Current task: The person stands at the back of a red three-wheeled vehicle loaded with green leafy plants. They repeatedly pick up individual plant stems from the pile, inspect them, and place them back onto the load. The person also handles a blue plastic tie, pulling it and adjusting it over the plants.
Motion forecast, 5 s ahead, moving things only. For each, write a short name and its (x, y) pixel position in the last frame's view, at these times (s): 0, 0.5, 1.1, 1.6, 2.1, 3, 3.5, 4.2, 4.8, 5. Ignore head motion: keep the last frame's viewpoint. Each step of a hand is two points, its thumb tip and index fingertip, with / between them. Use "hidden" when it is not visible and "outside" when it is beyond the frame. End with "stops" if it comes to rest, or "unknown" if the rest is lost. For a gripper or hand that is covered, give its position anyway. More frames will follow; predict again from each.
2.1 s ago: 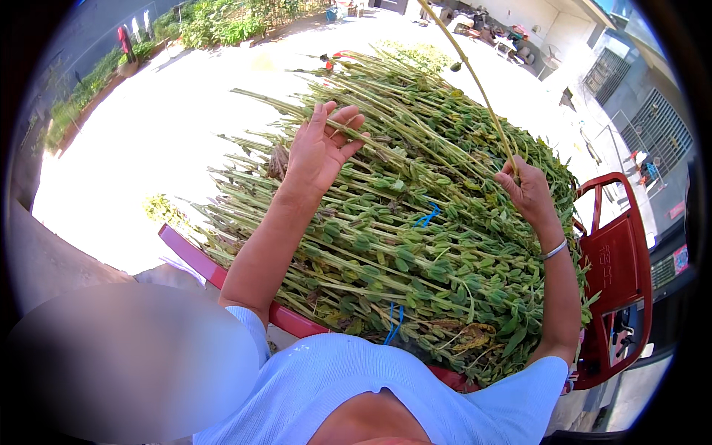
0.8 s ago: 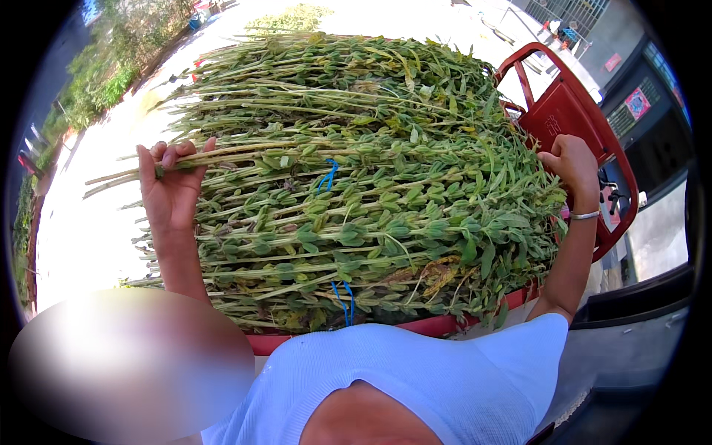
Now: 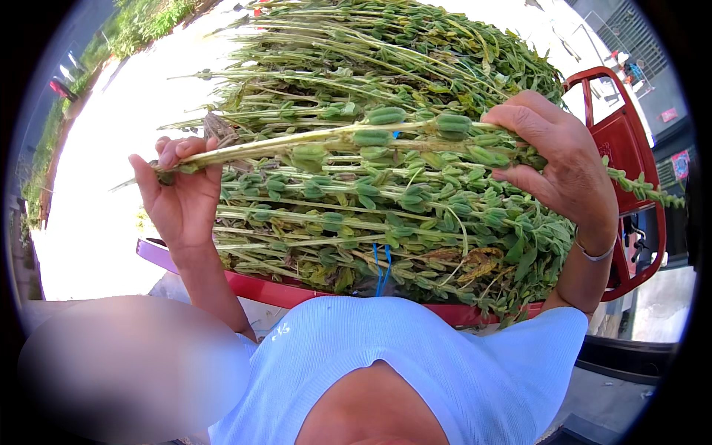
green stem with seed pods: (362, 142) (339, 172) (337, 183) hidden hidden hidden hidden hidden hidden hidden
long yellowish stem with pods: (362, 131) (330, 152) (326, 164) hidden hidden hidden hidden hidden hidden hidden
slender pale stem with pods: hidden hidden hidden (406, 65) (402, 48) (485, 173) (643, 51) (337, 156) (385, 185) (371, 187)
left hand: (132, 159)/(157, 155) (241, 180)/(230, 156) (382, 201)/(366, 137) (373, 201)/(354, 152) (373, 207)/(354, 151) (344, 154)/(362, 111) (342, 172)/(348, 148) (373, 174)/(379, 156) (340, 207)/(354, 166) (326, 223)/(335, 183)
right hand: (500, 174)/(493, 121) (452, 196)/(441, 165) (465, 198)/(464, 171) (453, 98)/(455, 66) (445, 75)/(445, 65) (476, 166)/(474, 159) (602, 23)/(602, 18) (224, 152)/(222, 149) (440, 185)/(430, 160) (400, 187)/(397, 150)

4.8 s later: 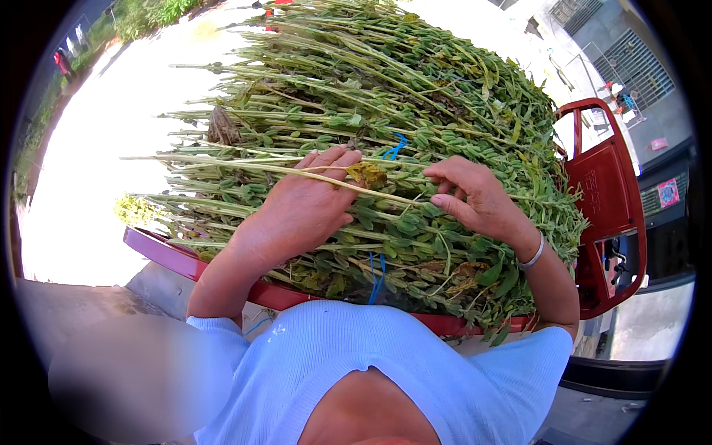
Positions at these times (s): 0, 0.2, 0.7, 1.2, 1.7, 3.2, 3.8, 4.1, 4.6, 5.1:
slender pale stem with pods: (389, 197) (377, 198) (361, 220) (361, 220) (361, 220) hidden hidden hidden hidden hidden
small bunch of podded stems: hidden hidden hidden hidden (436, 102) (461, 73) (551, 61) (467, 97) (469, 93) (617, 84)
wilted yellow leaf: (367, 175) (367, 175) (367, 175) (329, 183) (273, 106) hidden hidden hidden hidden hidden
left hand: (342, 215)/(359, 178) (330, 229)/(342, 191) (315, 174)/(289, 168) (314, 207)/(306, 191) (265, 119)/(266, 118) (362, 192)/(353, 155) (361, 192)/(351, 154) (362, 193)/(353, 152) (361, 193)/(352, 155) (366, 190)/(357, 149)
right hand: (438, 201)/(430, 177) (402, 200)/(401, 166) (390, 207)/(404, 159) (390, 205)/(405, 159) (389, 208)/(405, 161) (475, 103)/(481, 102) (533, 64)/(542, 67) (481, 140)/(499, 127) (495, 117)/(504, 111) (596, 83)/(596, 94)

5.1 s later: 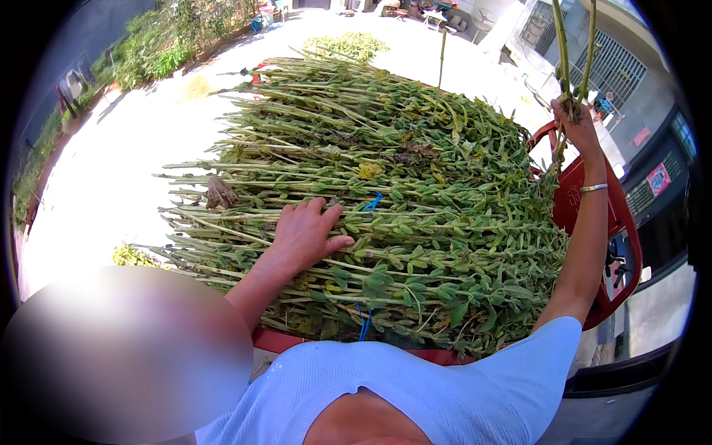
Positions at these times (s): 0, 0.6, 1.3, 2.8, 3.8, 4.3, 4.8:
small bunch of podded stems: (573, 95) (345, 183) (373, 184) (325, 228) hidden hidden hidden
thick branched bunch of podded stems: hidden hidden (372, 196) (372, 196) (354, 84) (356, 59) (329, 83)
large dried brown leaf: (220, 194) (220, 194) (220, 194) (220, 194) (270, 93) (241, 45) (207, 56)
left hand: (347, 242)/(336, 206) (290, 176)/(291, 150) (136, 182)/(183, 192) (348, 270)/(336, 221) (322, 110)/(298, 101) (298, 37)/(320, 42) (277, 37)/(282, 40)
right hand: (551, 101)/(553, 111) (407, 195)/(399, 183) (465, 197)/(457, 171) (407, 210)/(412, 187) (451, 135)/(449, 118) (431, 118)/(438, 102) (379, 161)/(374, 146)

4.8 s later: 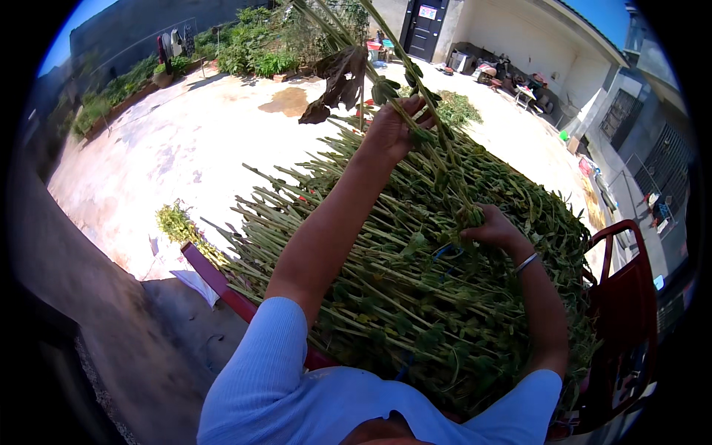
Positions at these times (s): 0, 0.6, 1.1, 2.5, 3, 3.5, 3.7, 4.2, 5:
thick branched bunch of podded stems: (434, 145) (381, 194) (386, 217) (434, 176) (443, 176) (468, 161) (456, 254) (426, 303) (393, 282)
large dried brown leaf: (337, 81) (325, 134) (307, 194) hidden hidden hidden hidden hidden hidden
left hand: (412, 93)/(415, 97) (335, 193)/(337, 193) (318, 187)/(304, 178) (384, 182)/(424, 168) (386, 147)/(400, 114) (351, 126)/(350, 86) (387, 257)/(385, 197) (372, 310)/(376, 253) (440, 320)/(428, 283)
right hand: (463, 233)/(462, 218) (449, 239)/(457, 228) (454, 251)/(459, 242) (509, 235)/(513, 225) (510, 245)/(516, 236) (555, 233)/(566, 212) (549, 297)/(560, 278) (484, 352)/(503, 319) (497, 347)/(505, 320)

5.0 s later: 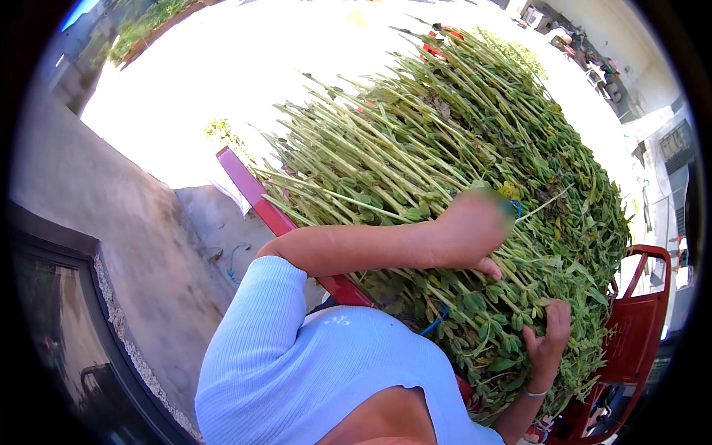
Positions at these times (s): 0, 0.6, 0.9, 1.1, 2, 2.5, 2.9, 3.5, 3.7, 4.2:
blue plastic tie: (516, 207) (516, 207) (516, 207) (516, 207) (512, 214) (500, 198) (506, 194) (493, 257) (510, 235) (514, 276)
left hand: (488, 280)/(486, 235) (494, 279)/(494, 234) (478, 274)/(490, 228) (479, 274)/(490, 229) (491, 212)/(503, 193) (514, 212)/(487, 221) (518, 205)/(494, 216) (517, 240)/(500, 229) (523, 226)/(506, 219) (547, 258)/(518, 249)
right hand: (529, 328)/(546, 302) (541, 344)/(570, 315) (554, 323)/(566, 313) (571, 282)/(576, 274) (524, 216)/(527, 212) (498, 281)/(505, 277) (422, 342)/(423, 333) (502, 260)/(504, 260) (509, 239)/(509, 242) (508, 275)/(515, 276)

